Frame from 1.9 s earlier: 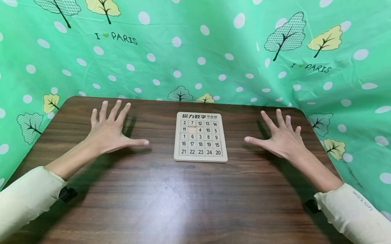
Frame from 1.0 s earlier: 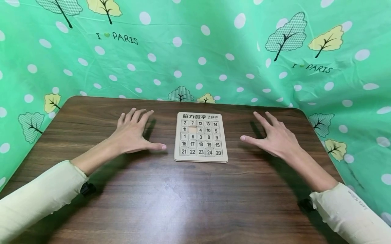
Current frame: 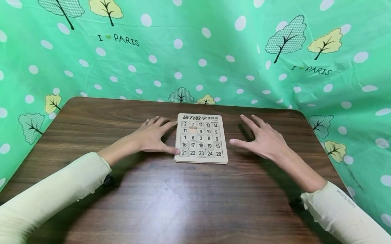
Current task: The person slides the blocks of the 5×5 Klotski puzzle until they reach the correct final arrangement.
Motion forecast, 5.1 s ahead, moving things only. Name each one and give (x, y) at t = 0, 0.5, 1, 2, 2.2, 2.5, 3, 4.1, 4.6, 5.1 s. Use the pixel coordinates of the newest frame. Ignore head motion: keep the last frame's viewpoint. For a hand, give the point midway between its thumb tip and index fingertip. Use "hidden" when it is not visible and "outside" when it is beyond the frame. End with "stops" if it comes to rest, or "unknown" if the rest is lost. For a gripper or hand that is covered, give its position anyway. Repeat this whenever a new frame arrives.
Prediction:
wooden number tile 11: (185, 131) (185, 131) (185, 131) (186, 131) (189, 131) hidden hidden hidden (195, 135) (195, 135)
wooden number tile 6: (193, 138) (193, 138) (193, 138) (193, 138) (193, 138) (193, 138) (193, 138) (193, 138) (193, 137) (185, 137)

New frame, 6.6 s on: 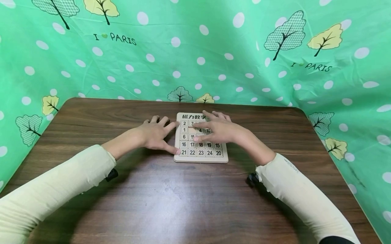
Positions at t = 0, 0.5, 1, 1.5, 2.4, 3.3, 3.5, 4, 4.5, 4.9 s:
wooden number tile 7: (192, 123) (192, 130) (192, 130) (192, 130) (192, 130) (193, 130) (189, 130) (185, 130) stops
wooden number tile 2: (185, 123) (185, 123) (189, 123) (193, 123) hidden (193, 123) stops

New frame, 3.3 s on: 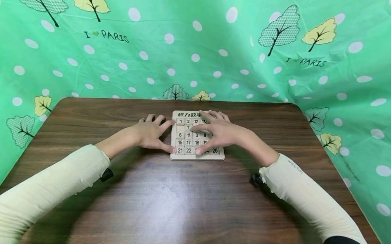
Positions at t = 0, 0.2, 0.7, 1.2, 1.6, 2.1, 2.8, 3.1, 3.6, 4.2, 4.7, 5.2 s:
wooden number tile 11: (189, 135) (189, 135) (189, 135) (189, 135) (189, 135) (189, 135) (189, 135) (188, 135) (196, 135) hidden hidden (197, 135)
wooden number tile 6: (180, 135) (180, 135) (180, 135) (180, 135) (180, 135) (180, 135) (180, 135) (180, 135) (180, 135) (180, 135) (186, 135) (189, 135)
wooden number tile 7: (188, 128) (185, 128) (180, 128) stops
right hand: (199, 141) (196, 141) (193, 141) (203, 140) (197, 140) (204, 146) (204, 138) (199, 146) (205, 146) (197, 147) (195, 147) (192, 142)

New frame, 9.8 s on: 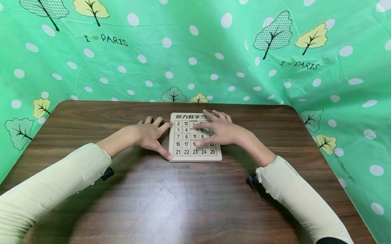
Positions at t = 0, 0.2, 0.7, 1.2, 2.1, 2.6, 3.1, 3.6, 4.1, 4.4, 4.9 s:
wooden number tile 4: (186, 129) (186, 129) (190, 130) (194, 130) (194, 130) (194, 130) (194, 130) (194, 125) stops
wooden number tile 3: (194, 127) (194, 124) (193, 123) (193, 123) (193, 123) (193, 123) (186, 123) stops
wooden number tile 10: (202, 130) (202, 130) (202, 130) (202, 130) (202, 130) (202, 130) (202, 130) (202, 130) (202, 130) (201, 130) (194, 130)

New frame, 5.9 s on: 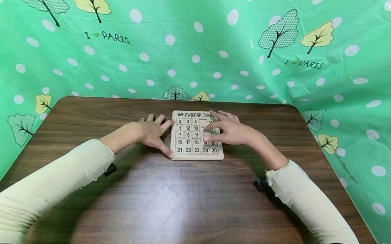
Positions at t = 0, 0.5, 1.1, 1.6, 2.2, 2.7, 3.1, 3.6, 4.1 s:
wooden number tile 13: (204, 128) (204, 129) (204, 129) (204, 129) (204, 129) (208, 129) (212, 129) (212, 129) hidden
wooden number tile 14: (211, 122) (209, 122) (207, 123) (203, 122) (203, 122) (203, 122) (203, 122) (204, 123) (204, 128)
right hand: (210, 135) (202, 130) (212, 132) (216, 136) (216, 131) unknown

